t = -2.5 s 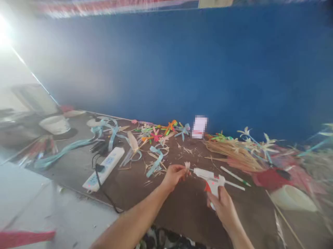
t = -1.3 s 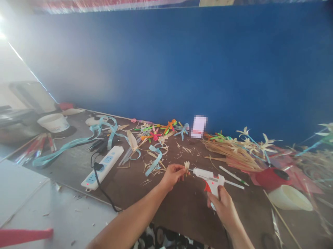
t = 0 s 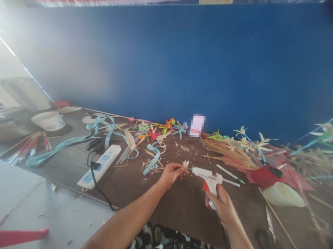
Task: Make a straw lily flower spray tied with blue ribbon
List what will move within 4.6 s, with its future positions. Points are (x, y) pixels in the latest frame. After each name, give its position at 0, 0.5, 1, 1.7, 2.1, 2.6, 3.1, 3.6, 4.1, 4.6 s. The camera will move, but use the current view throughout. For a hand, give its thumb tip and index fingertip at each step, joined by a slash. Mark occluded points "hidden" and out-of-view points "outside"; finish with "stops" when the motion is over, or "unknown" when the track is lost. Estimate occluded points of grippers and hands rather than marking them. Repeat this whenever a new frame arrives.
white hot glue gun: (210, 179) (242, 185) (238, 181) stops
left hand: (185, 168)/(187, 172) (184, 167)/(185, 169) (183, 167)/(185, 170) (184, 170)/(187, 172) (184, 173)/(186, 174) (185, 171)/(187, 172) (185, 171)/(188, 171) (186, 175)/(188, 171) stops
right hand: (206, 190)/(209, 193) (235, 186)/(237, 185) (235, 193)/(243, 186) (188, 171)/(187, 171) (187, 174)/(188, 174) (187, 171)/(188, 171) (188, 172)/(189, 170) (188, 173)/(189, 172) (189, 174)/(189, 172) (187, 175)/(187, 173)

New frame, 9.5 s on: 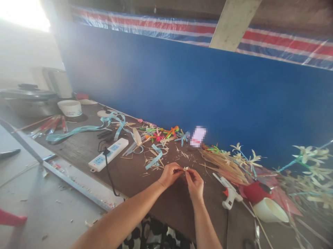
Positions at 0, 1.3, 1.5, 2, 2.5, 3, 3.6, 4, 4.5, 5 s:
small straw lily flower: (186, 169) (188, 175) stops
left hand: (184, 171)/(185, 171) (184, 176)/(187, 176) (184, 176)/(186, 176) (185, 177)/(187, 177) (184, 177)/(187, 176) (184, 177)/(186, 176) (186, 178)/(187, 176) stops
right hand: (187, 173)/(187, 171) (191, 173)/(189, 176) (191, 173)/(189, 175) (191, 173)/(190, 175) (191, 173)/(189, 175) (191, 172)/(189, 174) (191, 172)/(190, 174) (192, 172)/(189, 174) stops

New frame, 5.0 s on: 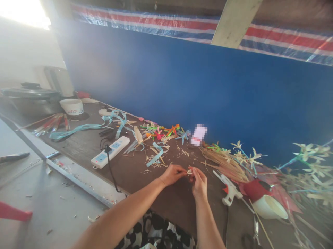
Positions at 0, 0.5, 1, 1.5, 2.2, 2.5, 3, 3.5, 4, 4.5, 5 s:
right hand: (195, 169)/(190, 168) (188, 171)/(188, 169) (188, 171)/(188, 172) (191, 171)/(191, 168) (190, 170)/(189, 172) stops

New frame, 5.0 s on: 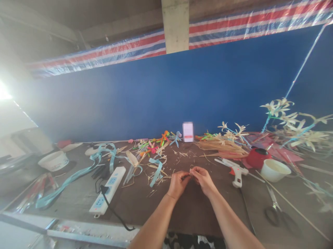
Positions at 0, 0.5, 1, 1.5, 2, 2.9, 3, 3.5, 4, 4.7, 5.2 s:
left hand: (191, 177)/(193, 176) (190, 176)/(193, 176) (191, 177)/(194, 177) (186, 172)/(189, 173) (187, 172)/(190, 170) (186, 172)/(188, 169) (187, 173)/(189, 170) (188, 173)/(191, 176) (186, 171)/(189, 170) (189, 175)/(189, 174) (190, 176)/(191, 175)
right hand: (191, 169)/(193, 175) (193, 169)/(190, 168) (192, 171)/(194, 175) (193, 169)/(192, 172) (188, 172)/(189, 174) (190, 170)/(190, 170) stops

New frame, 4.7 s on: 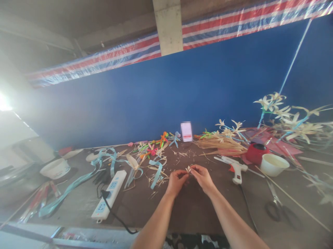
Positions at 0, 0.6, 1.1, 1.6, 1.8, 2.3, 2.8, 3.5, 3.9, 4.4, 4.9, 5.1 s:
white hot glue gun: (237, 167) (237, 167) (237, 167) (227, 164) (206, 172) (204, 171) (205, 171) (233, 167) (232, 171) (227, 173) stops
left hand: (189, 175)/(189, 174) (189, 175)/(190, 175) (184, 170)/(187, 170) (184, 170)/(186, 171) (184, 172)/(187, 173) (183, 172)/(186, 172) (184, 172)/(187, 172) (184, 172)/(186, 172) (185, 173)/(187, 173) (187, 174)/(188, 173) (189, 177)/(190, 176) (189, 178)/(190, 177)
right hand: (191, 169)/(189, 172) (191, 167)/(189, 170) (235, 171)/(245, 177) (228, 173)/(230, 170) (210, 181)/(213, 176) (209, 181)/(212, 176) (210, 182)/(212, 175) (235, 173)/(240, 173) (237, 176)/(241, 177) (192, 178)/(191, 174) (191, 180)/(190, 177) (192, 180)/(191, 179)

